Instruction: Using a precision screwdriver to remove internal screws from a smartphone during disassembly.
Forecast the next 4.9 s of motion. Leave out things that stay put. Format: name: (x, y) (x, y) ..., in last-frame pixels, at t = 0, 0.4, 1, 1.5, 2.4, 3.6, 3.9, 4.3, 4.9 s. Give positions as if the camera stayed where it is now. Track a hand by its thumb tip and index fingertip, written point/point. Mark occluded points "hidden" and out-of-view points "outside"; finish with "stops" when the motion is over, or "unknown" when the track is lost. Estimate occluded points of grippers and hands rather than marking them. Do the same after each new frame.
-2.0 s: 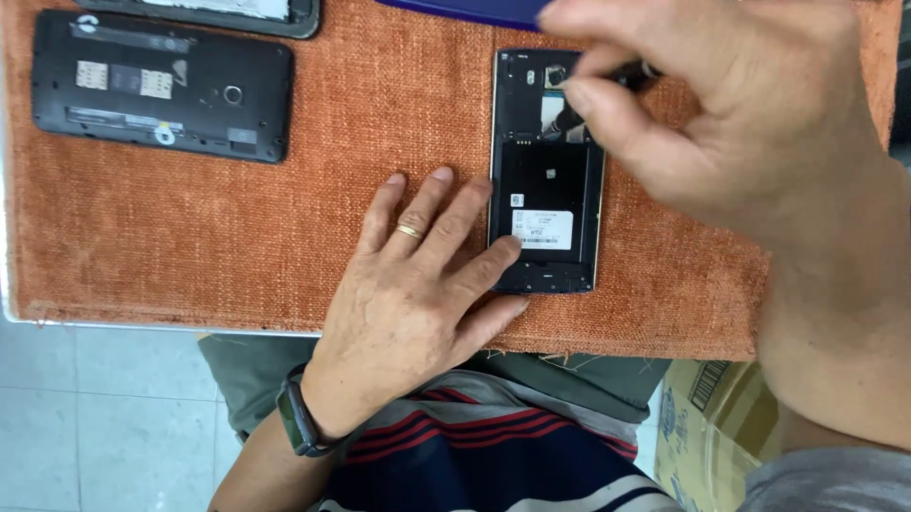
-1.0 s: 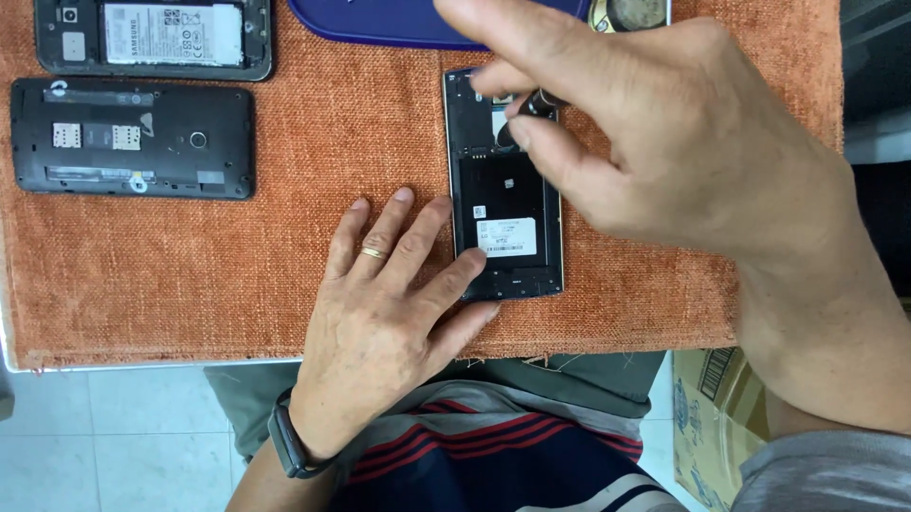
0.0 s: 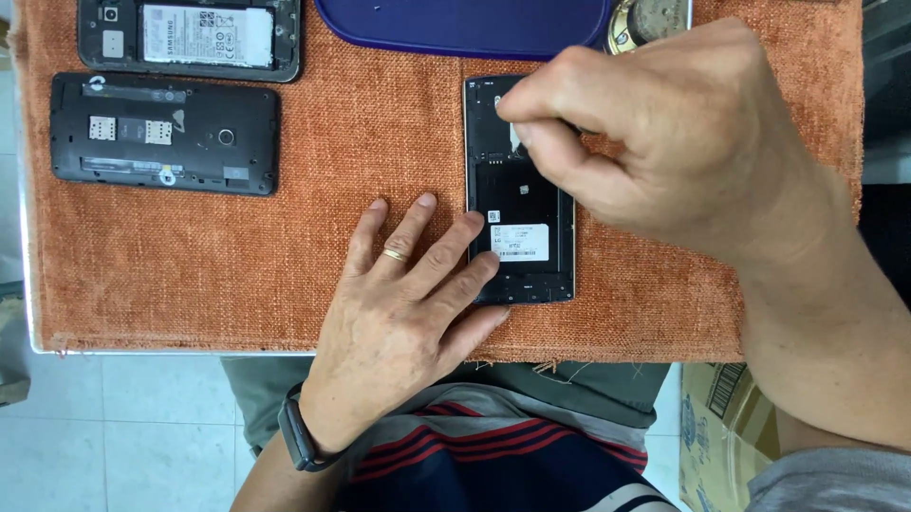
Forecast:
right hand: (532, 88)/(525, 125) (515, 96)/(496, 40) (512, 97)/(496, 40) (548, 121)/(471, 71) (537, 86)/(490, 57) (533, 99)/(490, 54) (532, 104)/(489, 60) (527, 98)/(515, 51) (531, 109)/(495, 71)

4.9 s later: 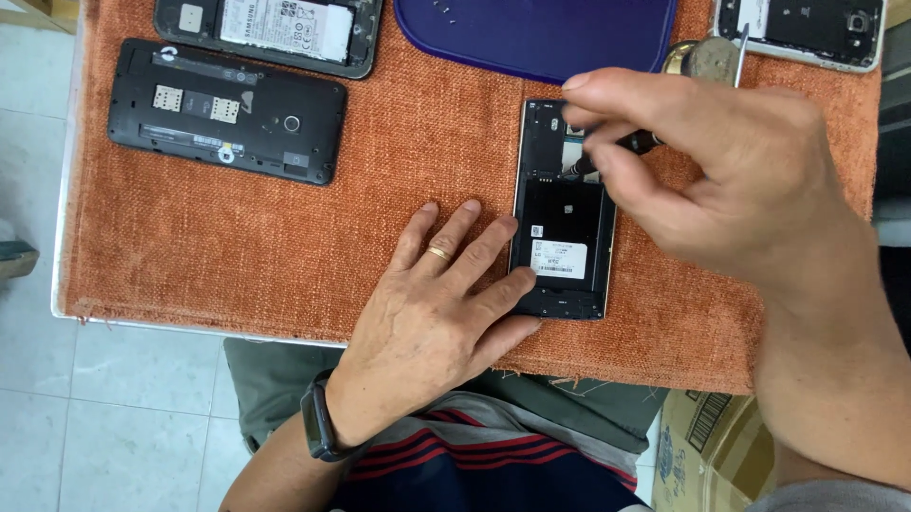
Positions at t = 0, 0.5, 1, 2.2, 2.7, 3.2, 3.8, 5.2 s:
left hand: (539, 321)/(527, 274) (540, 322)/(528, 276) (541, 321)/(530, 277) (525, 407)/(507, 380) (409, 412)/(362, 403) unknown
right hand: (600, 130)/(579, 91) (593, 118)/(597, 88) (626, 139)/(567, 100) (626, 98)/(589, 71) (599, 109)/(572, 82) (623, 127)/(571, 97) (616, 126)/(563, 103) (592, 121)/(576, 97)

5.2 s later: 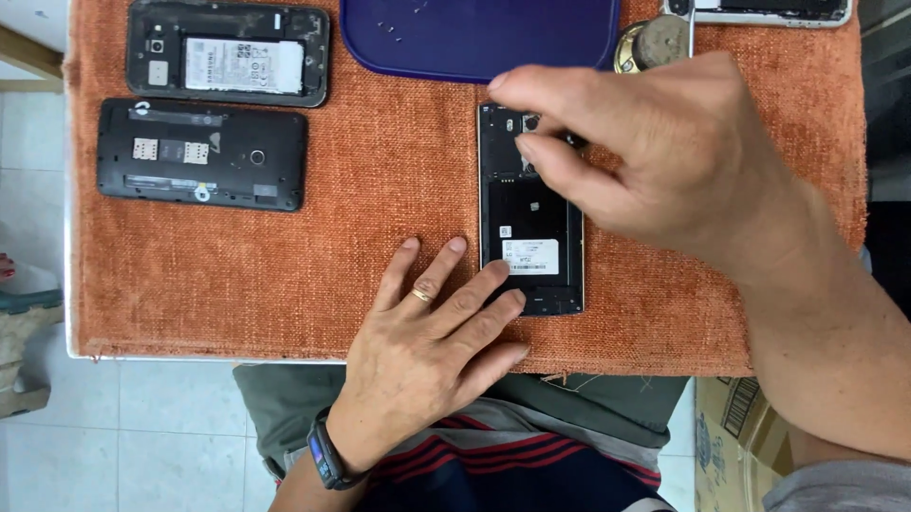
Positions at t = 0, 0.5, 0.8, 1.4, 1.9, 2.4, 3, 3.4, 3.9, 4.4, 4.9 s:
black precision screwdriver: (567, 141) (593, 195) (585, 177) (569, 142) (568, 136) (574, 137) (556, 150) (566, 147) hidden hidden hidden
left hand: (530, 349)/(519, 297) (535, 353)/(515, 294) (533, 346)/(514, 287) (528, 339)/(507, 282) stops
right hand: (530, 118)/(504, 97) (548, 127)/(488, 125) (553, 132)/(490, 114) (503, 137)/(506, 66) (553, 121)/(523, 87) (523, 114)/(518, 93) (536, 122)/(496, 100) (527, 123)/(505, 99) (539, 140)/(487, 131) (530, 125)/(491, 115) (544, 139)/(480, 143)

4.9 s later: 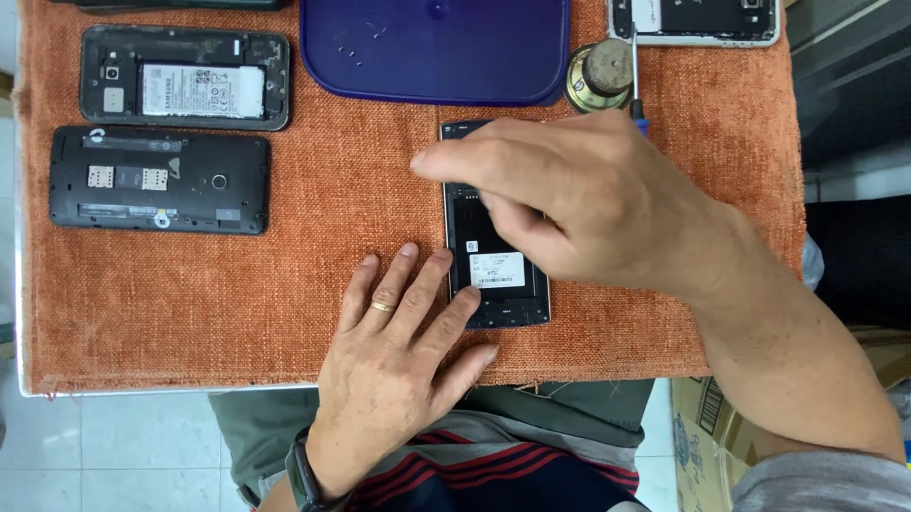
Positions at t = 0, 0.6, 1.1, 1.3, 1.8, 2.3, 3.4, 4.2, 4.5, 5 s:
right hand: (496, 156)/(433, 161) (467, 156)/(455, 145) (509, 135)/(444, 128) (478, 137)/(458, 135) (513, 129)/(446, 125) (480, 135)/(470, 132) (502, 136)/(447, 126) (466, 184)/(466, 89) (493, 138)/(452, 116) (503, 138)/(450, 122)

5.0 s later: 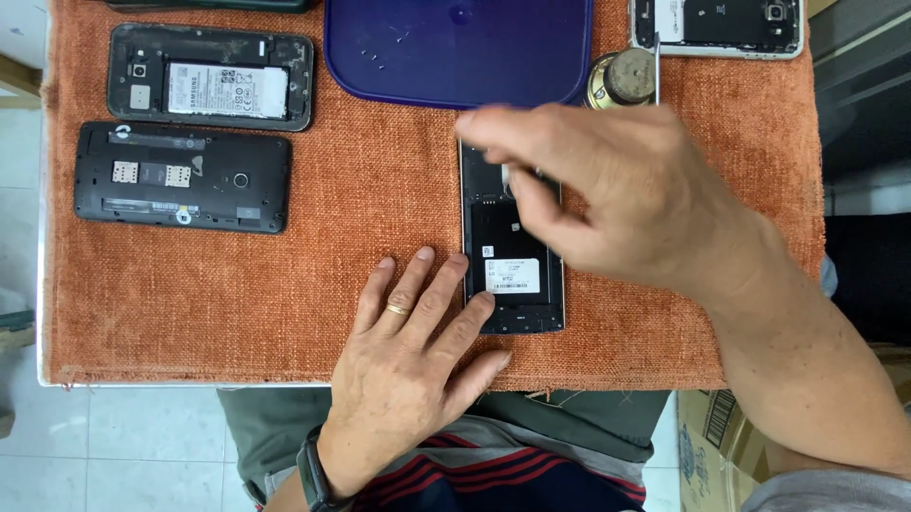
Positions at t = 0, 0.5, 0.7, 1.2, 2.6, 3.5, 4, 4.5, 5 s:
black precision screwdriver: (530, 174) hidden hidden hidden (548, 172) (561, 211) (551, 194) (542, 178) (549, 193)
right hand: (525, 145)/(475, 128) (513, 150)/(473, 146) (515, 145)/(479, 134) (523, 144)/(469, 143) (503, 145)/(492, 127) (530, 151)/(468, 151) (523, 150)/(478, 143) (496, 156)/(491, 136) (508, 151)/(486, 136)

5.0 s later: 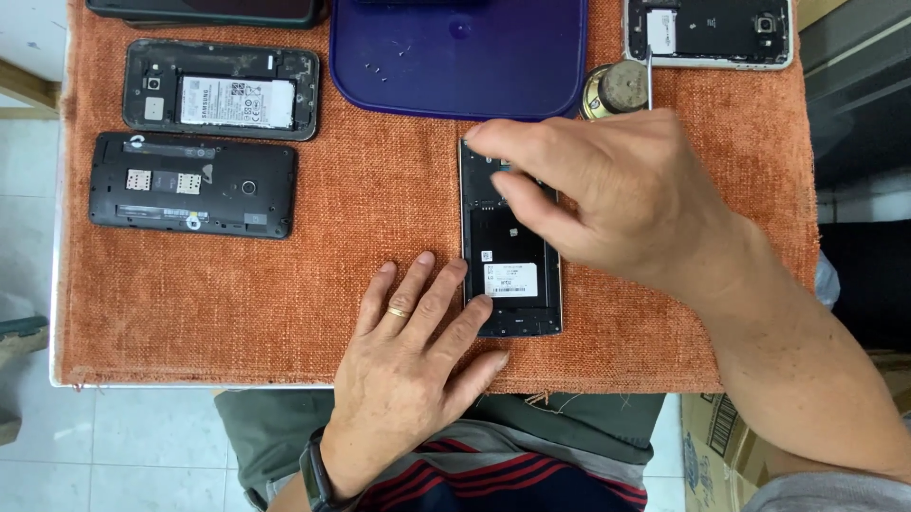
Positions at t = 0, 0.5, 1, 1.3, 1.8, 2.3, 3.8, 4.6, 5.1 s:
black precision screwdriver: (544, 198) (551, 213) (548, 213) (546, 213) (542, 199) (537, 184) (538, 180) (545, 174) (553, 208)
right hand: (505, 158)/(484, 143) (532, 153)/(471, 160) (496, 159)/(486, 148) (510, 157)/(466, 151) (495, 165)/(479, 132) (500, 169)/(488, 105) (517, 158)/(476, 131) (512, 158)/(484, 126) (521, 169)/(468, 154)

